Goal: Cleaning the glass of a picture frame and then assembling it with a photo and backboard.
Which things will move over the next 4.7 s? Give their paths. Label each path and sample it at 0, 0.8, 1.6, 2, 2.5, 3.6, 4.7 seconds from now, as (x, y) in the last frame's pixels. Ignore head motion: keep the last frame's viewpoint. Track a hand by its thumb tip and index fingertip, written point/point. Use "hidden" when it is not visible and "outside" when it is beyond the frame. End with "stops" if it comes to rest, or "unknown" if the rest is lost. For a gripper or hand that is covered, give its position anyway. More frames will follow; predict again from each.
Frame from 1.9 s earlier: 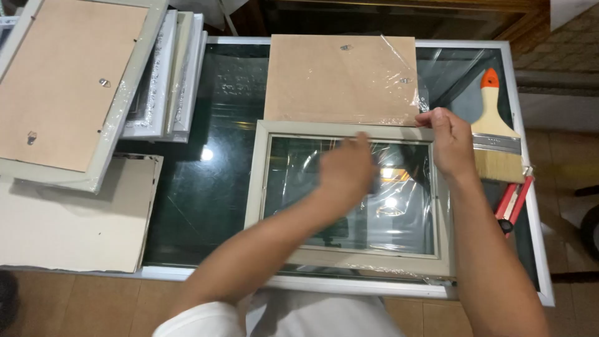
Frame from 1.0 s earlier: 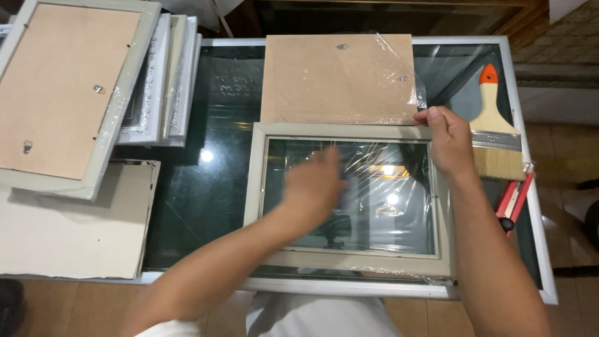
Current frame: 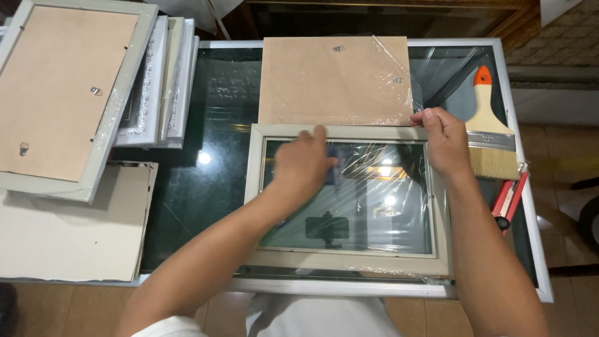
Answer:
blue denim cleaning cloth: (330, 167) (269, 172) (274, 199) (277, 213) (419, 207) (372, 166) (346, 172)
left hand: (333, 164)/(316, 137) (262, 155)/(259, 144) (424, 226)/(426, 215) (274, 216)/(272, 189) (409, 196)/(410, 179) (371, 164)/(356, 136) (334, 176)/(331, 159)
right hand: (429, 109)/(412, 119) (426, 113)/(410, 120) (422, 113)/(409, 120) (424, 114)/(411, 121) (425, 114)/(411, 122) (435, 111)/(413, 120) (363, 181)/(354, 137)

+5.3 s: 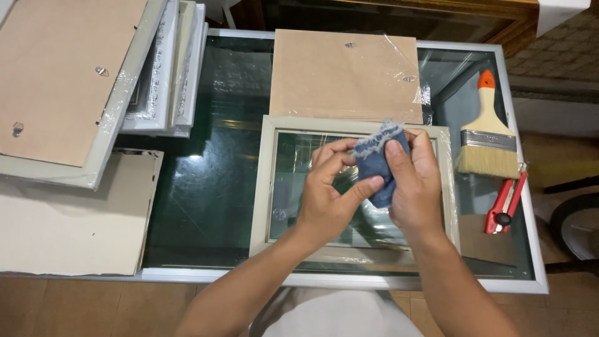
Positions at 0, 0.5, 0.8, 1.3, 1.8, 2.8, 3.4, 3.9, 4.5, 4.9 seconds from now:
blue denim cleaning cloth: (378, 164) (376, 161) (432, 153) (308, 155) (418, 162) (382, 178) (429, 198) (284, 199) (337, 208) (290, 191)
left hand: (384, 184)/(363, 171) (378, 188)/(365, 181) (294, 125)/(292, 108) (280, 115)/(274, 119) (279, 115)/(273, 118) stops
right hand: (399, 140)/(399, 140) (374, 162)/(378, 139) (433, 149)/(436, 136) (308, 156)/(307, 149) (426, 166)/(426, 157) (382, 184)/(387, 173) (427, 213)/(433, 195) (290, 212)/(288, 193) (335, 220)/(330, 200) (295, 199)/(294, 194)

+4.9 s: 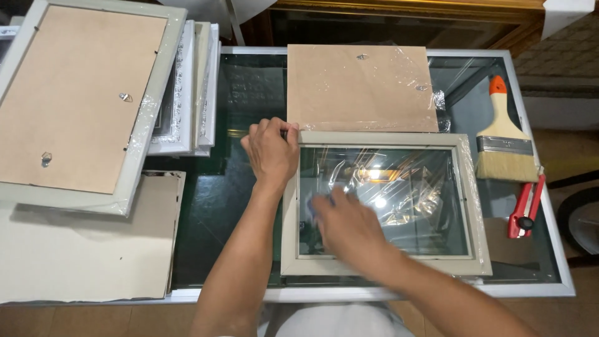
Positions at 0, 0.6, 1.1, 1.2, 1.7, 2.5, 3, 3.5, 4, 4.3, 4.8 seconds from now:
blue denim cleaning cloth: (316, 206) (414, 161) (445, 209) (458, 236) (305, 227) (307, 204) (432, 190) (339, 191) (401, 175) (318, 170) (390, 175)
right hand: (322, 214)/(320, 209) (429, 167)/(417, 156) (452, 216)/(443, 203) (464, 244)/(454, 231) (319, 235)/(306, 219) (316, 212)/(310, 195) (435, 199)/(435, 185) (343, 198)/(340, 184) (403, 183)/(402, 171) (326, 179)/(323, 169) (396, 180)/(391, 171)

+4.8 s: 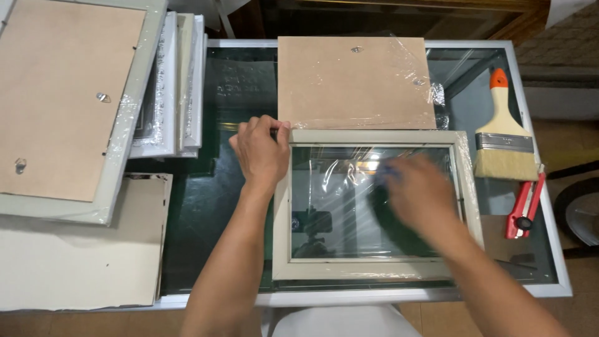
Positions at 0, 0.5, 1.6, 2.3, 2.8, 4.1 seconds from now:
blue denim cleaning cloth: (387, 174) (308, 208) (296, 162) (298, 163) (419, 161) (450, 194)
right hand: (393, 179)/(388, 170) (313, 217)/(306, 216) (311, 154)/(302, 152) (310, 158)/(304, 157) (432, 162)/(423, 153) (466, 195)/(459, 189)

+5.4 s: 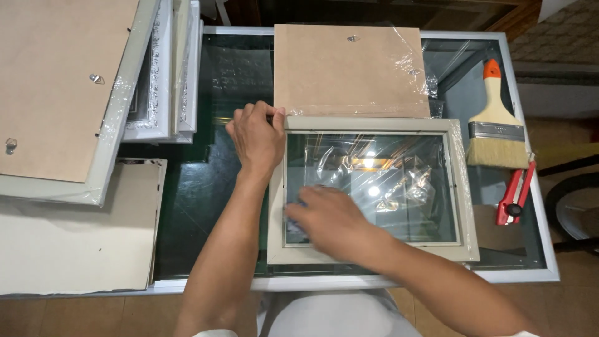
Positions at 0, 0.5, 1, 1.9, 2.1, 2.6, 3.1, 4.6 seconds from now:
blue denim cleaning cloth: (294, 222) (440, 205) (332, 193) (354, 174) (427, 165) (313, 163) (345, 154) (362, 147)
right hand: (303, 218)/(287, 211) (446, 209)/(442, 196) (334, 196)/(330, 186) (363, 170)/(358, 163) (432, 167)/(432, 156) (317, 159)/(316, 156) (343, 151)/(352, 146) (366, 149)/(367, 143)

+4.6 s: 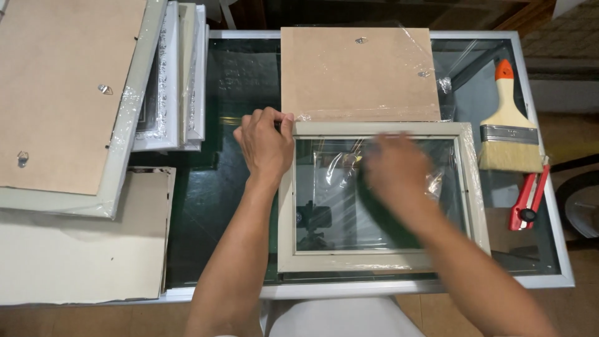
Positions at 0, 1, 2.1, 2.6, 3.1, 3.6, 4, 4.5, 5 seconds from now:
blue denim cleaning cloth: (371, 153) (313, 164) (441, 177) (372, 186) (303, 199) (444, 203) (305, 209) (445, 198) (435, 231)
right hand: (374, 154)/(375, 148) (321, 177)/(319, 164) (440, 183)/(443, 171) (376, 196)/(370, 179) (309, 200)/(303, 189) (444, 209)/(446, 196) (311, 216)/(305, 201) (444, 204)/(444, 189) (434, 240)/(433, 224)

